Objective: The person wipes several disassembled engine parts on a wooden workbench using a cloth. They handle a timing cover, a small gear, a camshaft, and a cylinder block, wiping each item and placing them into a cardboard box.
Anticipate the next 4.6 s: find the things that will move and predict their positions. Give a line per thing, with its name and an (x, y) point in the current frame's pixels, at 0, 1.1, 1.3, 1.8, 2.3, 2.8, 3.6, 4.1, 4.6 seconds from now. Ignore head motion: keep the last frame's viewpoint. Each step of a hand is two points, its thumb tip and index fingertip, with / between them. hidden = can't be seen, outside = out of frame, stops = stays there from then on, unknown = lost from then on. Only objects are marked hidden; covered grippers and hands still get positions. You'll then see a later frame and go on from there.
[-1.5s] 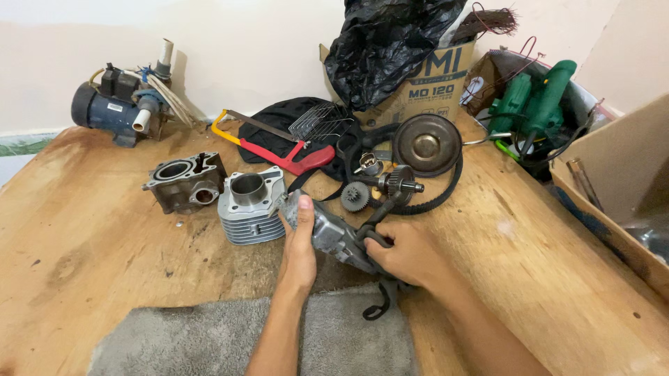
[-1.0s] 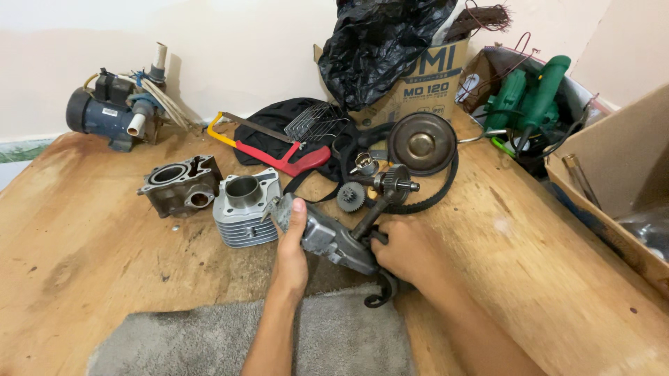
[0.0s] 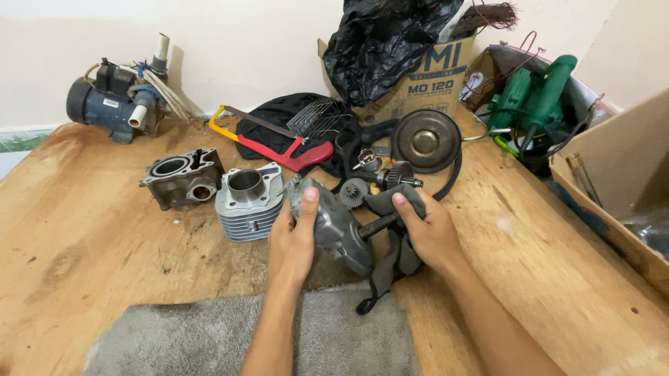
gray metal timing cover with shaft: (332, 228) (344, 213) (348, 215) (348, 216) (343, 217) (353, 208) (352, 206) (358, 209) (332, 211)
dark gray and yellow cloth: (397, 236) (427, 222) (425, 222) (395, 228) (384, 223) (386, 229) (380, 229) (398, 226) (364, 243)
left hand: (310, 193)/(311, 191) (334, 215)/(313, 175) (339, 224)/(320, 176) (330, 228)/(315, 174) (332, 227)/(325, 181) (342, 208)/(302, 177) (362, 273)/(345, 248) (348, 270)/(341, 246) (319, 260)/(323, 234)
right hand: (397, 200)/(392, 202) (480, 174)/(435, 169) (464, 175)/(438, 165) (400, 209)/(399, 192) (377, 217)/(385, 180) (384, 212)/(394, 192) (379, 209)/(389, 196) (410, 193)/(407, 187) (360, 229)/(352, 215)

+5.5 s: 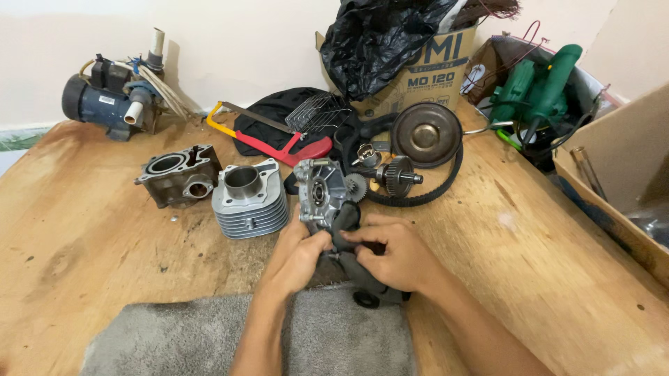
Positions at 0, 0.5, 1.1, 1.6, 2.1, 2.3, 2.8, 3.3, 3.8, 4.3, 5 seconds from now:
gray metal timing cover with shaft: (323, 205) (334, 209) (339, 195) (338, 201) (338, 205) (337, 203) (338, 205) (337, 204) (337, 204) (331, 180) (334, 194)
dark gray and yellow cloth: (358, 254) (391, 219) (330, 218) (355, 201) (355, 201) (356, 196) (358, 205) (358, 200) (359, 200) (334, 199) (342, 217)
left hand: (325, 239)/(321, 216) (317, 230)/(318, 207) (314, 223)/(330, 193) (324, 201)/(321, 194) (339, 220)/(321, 189) (340, 222)/(325, 187) (339, 218)/(321, 189) (339, 222)/(319, 188) (336, 237)/(317, 193) (328, 238)/(321, 179) (326, 223)/(325, 190)
right hand: (363, 252)/(347, 235) (407, 191)/(410, 165) (332, 243)/(331, 212) (348, 224)/(355, 206) (350, 212)/(366, 193) (349, 211)/(367, 190) (348, 203)/(371, 186) (347, 212)/(371, 189) (348, 210)/(363, 193) (321, 222)/(331, 203) (329, 246)/(328, 230)

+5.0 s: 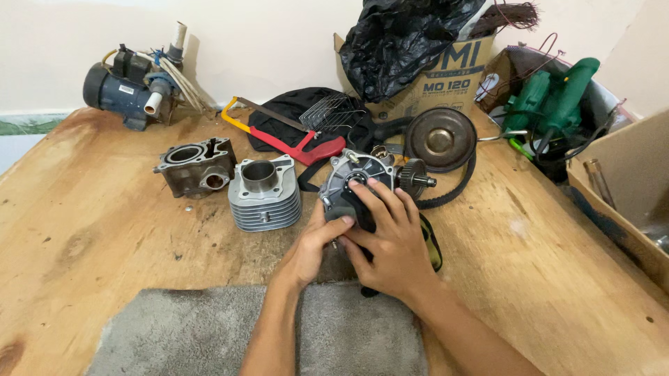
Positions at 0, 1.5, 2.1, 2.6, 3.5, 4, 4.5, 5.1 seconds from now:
dark gray and yellow cloth: (360, 215) (371, 188) (349, 191) (383, 256) (379, 249) (387, 244) (380, 250) (384, 253)
left hand: (343, 220)/(342, 188) (341, 199)/(340, 186) (346, 216)/(345, 184) (349, 217)/(339, 189) stops
right hand: (345, 243)/(344, 226) (379, 203)/(378, 190) (341, 204)/(361, 171) (361, 191)/(362, 179) (358, 204)/(375, 174) (371, 190)/(384, 184) (375, 207)/(376, 195) (378, 212)/(383, 201)

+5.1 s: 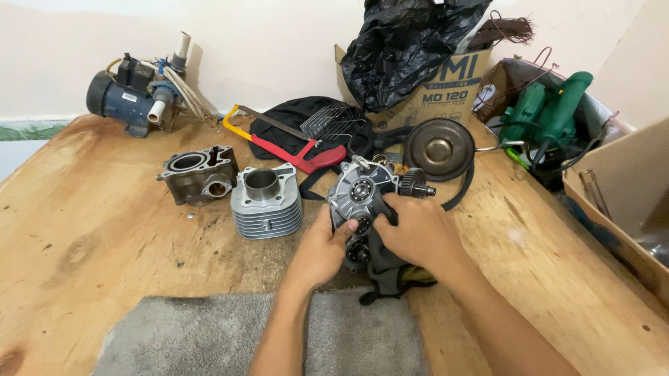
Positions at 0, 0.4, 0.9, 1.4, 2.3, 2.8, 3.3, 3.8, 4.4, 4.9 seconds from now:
gray metal timing cover with shaft: (362, 209) (362, 210) (359, 212) (359, 212) (360, 210) (360, 210) (359, 212) (359, 211) (339, 200) (342, 186)
dark gray and yellow cloth: (386, 259) (385, 263) (379, 266) (380, 273) (382, 269) (380, 270) (388, 272) (405, 258) stops
left hand: (354, 221)/(347, 202) (356, 222)/(346, 204) (353, 224)/(343, 199) (352, 224)/(339, 197) (352, 222)/(342, 201) (351, 223)/(343, 200) (353, 220)/(344, 196) (348, 210)/(343, 195) (323, 202)/(327, 190) (313, 194)/(326, 185)
right hand: (379, 218)/(385, 208) (384, 225)/(383, 203) (385, 241)/(383, 220) (388, 260)/(380, 243) (388, 244)/(390, 230) (387, 253)/(387, 246) (396, 247)/(404, 251) (424, 198)/(433, 184) (393, 220)/(394, 201) (406, 210)/(388, 197)

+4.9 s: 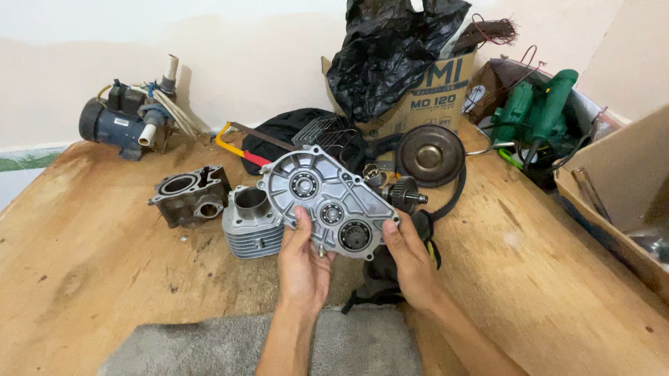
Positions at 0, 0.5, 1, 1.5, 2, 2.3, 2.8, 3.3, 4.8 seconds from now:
gray metal timing cover with shaft: (327, 202) (370, 186) (479, 153) outside outside outside outside outside outside
left hand: (298, 211)/(312, 201) (320, 189)/(360, 175) (420, 147)/(458, 141) (582, 129)/(615, 131) outside outside outside/(661, 196) outside outside
right hand: (391, 223)/(374, 209) (435, 199)/(408, 195) (536, 177)/(505, 172) outside outside outside outside outside outside

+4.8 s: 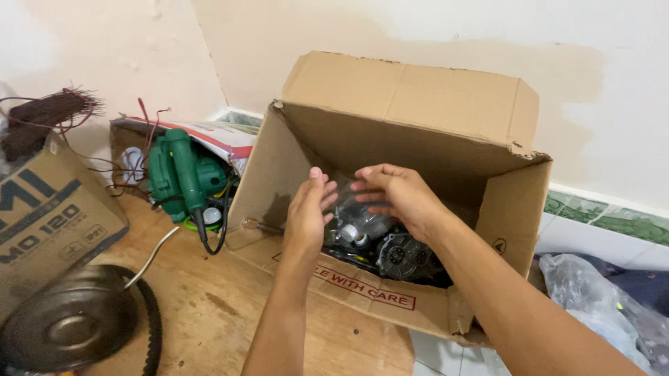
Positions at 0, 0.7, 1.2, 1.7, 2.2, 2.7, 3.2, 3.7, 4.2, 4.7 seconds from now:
left hand: (312, 173)/(325, 177) (152, 231)/(197, 205) outside/(30, 335) outside outside outside outside outside outside outside
right hand: (369, 171)/(357, 176) (290, 181)/(249, 187) (135, 283)/(103, 282) outside outside outside outside outside outside outside

